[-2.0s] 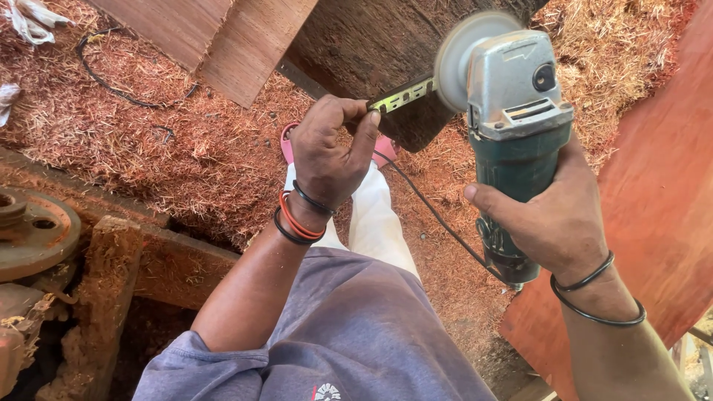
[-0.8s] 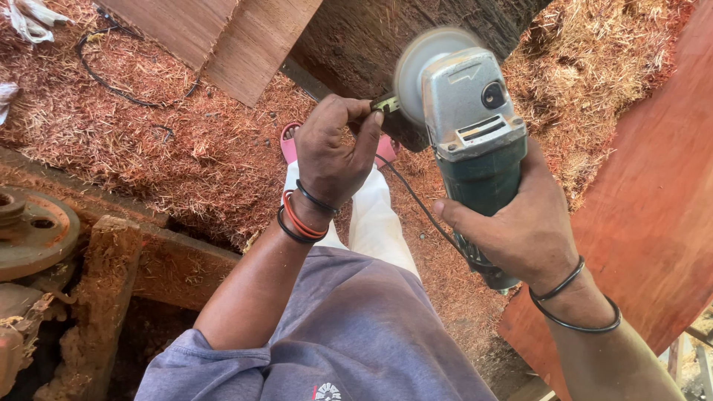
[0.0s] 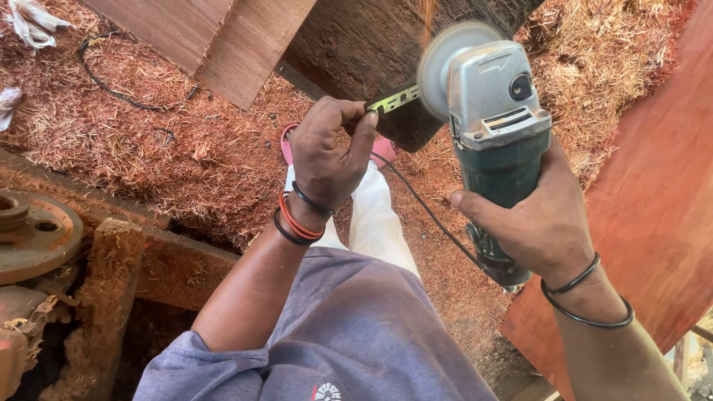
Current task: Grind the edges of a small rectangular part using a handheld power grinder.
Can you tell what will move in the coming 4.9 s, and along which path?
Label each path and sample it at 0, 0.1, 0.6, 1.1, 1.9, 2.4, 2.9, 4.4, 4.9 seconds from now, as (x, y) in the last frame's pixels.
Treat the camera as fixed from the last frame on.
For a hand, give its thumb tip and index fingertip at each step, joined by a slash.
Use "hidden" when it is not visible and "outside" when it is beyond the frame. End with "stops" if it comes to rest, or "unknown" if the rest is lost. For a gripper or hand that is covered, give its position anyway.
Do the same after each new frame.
green angle grinder: (501, 151) (506, 151) (519, 145) (522, 145) (470, 161) (475, 156) (497, 149) (550, 186) (549, 192)
small slotted metal blade: (397, 99) (398, 99) (403, 96) (403, 97) (380, 106) (382, 105) (396, 102) hidden hidden
right hand: (455, 198)/(496, 139) (458, 196)/(498, 140) (475, 193)/(509, 143) (475, 192)/(508, 142) (432, 207)/(477, 144) (436, 205)/(481, 138) (452, 197)/(492, 138) (520, 197)/(542, 178) (526, 194)/(538, 187)

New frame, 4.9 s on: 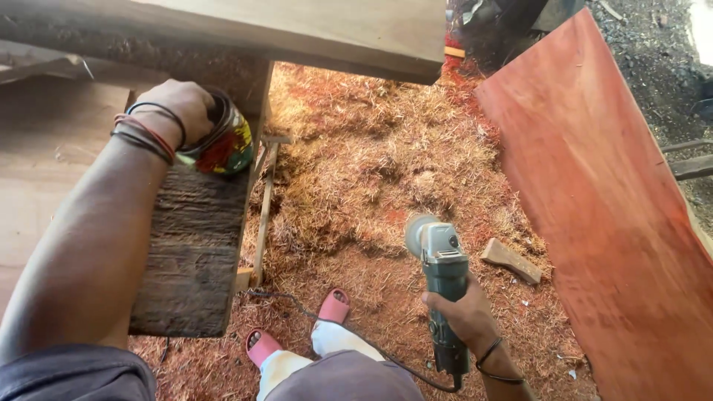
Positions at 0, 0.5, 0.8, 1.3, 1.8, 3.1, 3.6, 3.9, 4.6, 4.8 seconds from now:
green angle grinder: (444, 281) (449, 286) (449, 286) (440, 274) (403, 276) (385, 285) (390, 288) (393, 290) (364, 302) (357, 302)
small slotted metal blade: hidden hidden (192, 120) (158, 278) (223, 372) outside (238, 361) (280, 331) (287, 326) (285, 315)
left hand: (203, 120)/(212, 114) (205, 123)/(214, 113) (179, 121)/(177, 118) (136, 277)/(125, 261) (215, 379)/(202, 362) outside (234, 367)/(233, 346) (278, 339)/(278, 326) (278, 341)/(284, 335) (277, 330)/(285, 329)
right hand: (425, 298)/(441, 279) (429, 303)/(443, 283) (429, 303)/(442, 283) (421, 297)/(432, 278) (391, 301)/(400, 271) (374, 315)/(383, 280) (378, 317)/(386, 287) (382, 321)/(390, 290) (352, 338)/(361, 302) (348, 340)/(356, 303)

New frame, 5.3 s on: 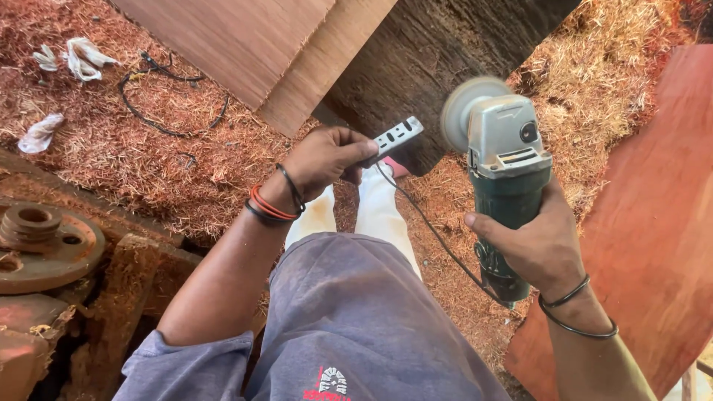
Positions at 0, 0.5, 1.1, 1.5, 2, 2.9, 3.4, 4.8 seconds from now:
green angle grinder: (506, 186) (495, 180) (490, 178) (481, 182) (468, 191) (490, 180) (500, 173) (492, 176)
right hand: (470, 219)/(497, 182) (461, 218)/(491, 171) (456, 216)/(488, 167) (449, 220)/(482, 172) (437, 228)/(473, 177) (454, 219)/(486, 169) (465, 214)/(495, 167) (456, 215)/(486, 165)

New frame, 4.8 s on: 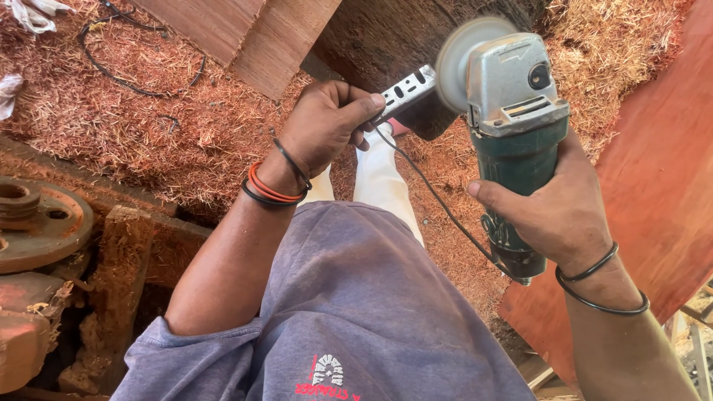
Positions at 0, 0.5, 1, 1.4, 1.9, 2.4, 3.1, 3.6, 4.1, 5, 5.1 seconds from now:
green angle grinder: (516, 143) (532, 136) (508, 146) (488, 159) (489, 158) (502, 149) (511, 151) (471, 170) (483, 161) (522, 144) (534, 142)
small slotted metal blade: (404, 91) (405, 91) (403, 90) (396, 96) (396, 96) (400, 94) (399, 91) (383, 102) (390, 98) (399, 94) (400, 93)
right hand: (472, 188)/(508, 130) (485, 183)/(517, 134) (469, 191)/(507, 134) (451, 202)/(489, 148) (451, 202)/(490, 147) (462, 195)/(499, 142) (468, 196)/(508, 138) (434, 212)/(479, 154) (446, 206)/(486, 149) (482, 190)/(518, 138) (488, 186)/(520, 139)

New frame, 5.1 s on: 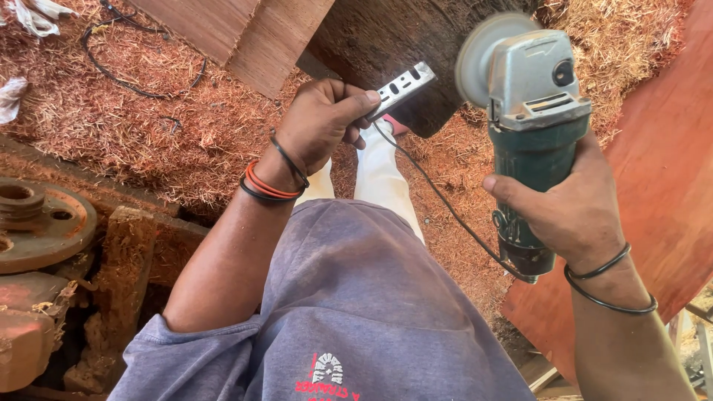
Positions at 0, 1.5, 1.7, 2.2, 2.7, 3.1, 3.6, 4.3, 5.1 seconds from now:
green angle grinder: (535, 137) (512, 135) (503, 140) (473, 162) (469, 164) (479, 162) (492, 155) (510, 144) (489, 153)
small slotted metal blade: (400, 89) (399, 87) (398, 86) (385, 96) (383, 98) (390, 93) stops
right hand: (488, 182)/(521, 134) (470, 184)/(509, 128) (463, 187)/(502, 132) (439, 203)/(481, 147) (434, 208)/(478, 154) (442, 203)/(486, 147) (453, 198)/(490, 143) (469, 188)/(504, 139) (452, 195)/(492, 141)

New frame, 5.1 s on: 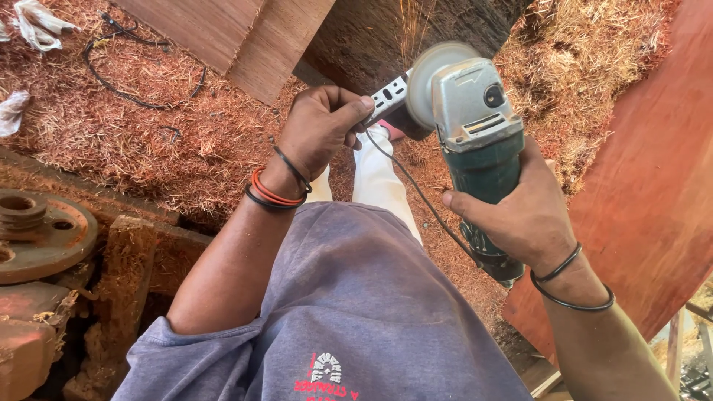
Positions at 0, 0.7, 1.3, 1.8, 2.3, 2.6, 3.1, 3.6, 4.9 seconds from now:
green angle grinder: (482, 156) (499, 146) (564, 156) (594, 180) (604, 159) (564, 83) outside outside outside
small slotted metal blade: (388, 97) (392, 95) (415, 86) (427, 72) (427, 72) (427, 72) (427, 72) (418, 82) (514, 200)
left hand: (371, 101)/(368, 113) (371, 101)/(369, 112) (396, 94)/(391, 96) (464, 240)/(458, 205) (438, 220)/(445, 173) (430, 164)/(434, 150) (337, 52)/outside outside (468, 209)/(484, 139)
right hand: (447, 198)/(485, 144) (460, 188)/(494, 138) (519, 172)/(541, 137) (574, 160)/(554, 142) (558, 128)/(521, 105) (487, 85)/(461, 51) (459, 53)/(465, 37) (446, 90)/(429, 59) (536, 212)/(547, 202)

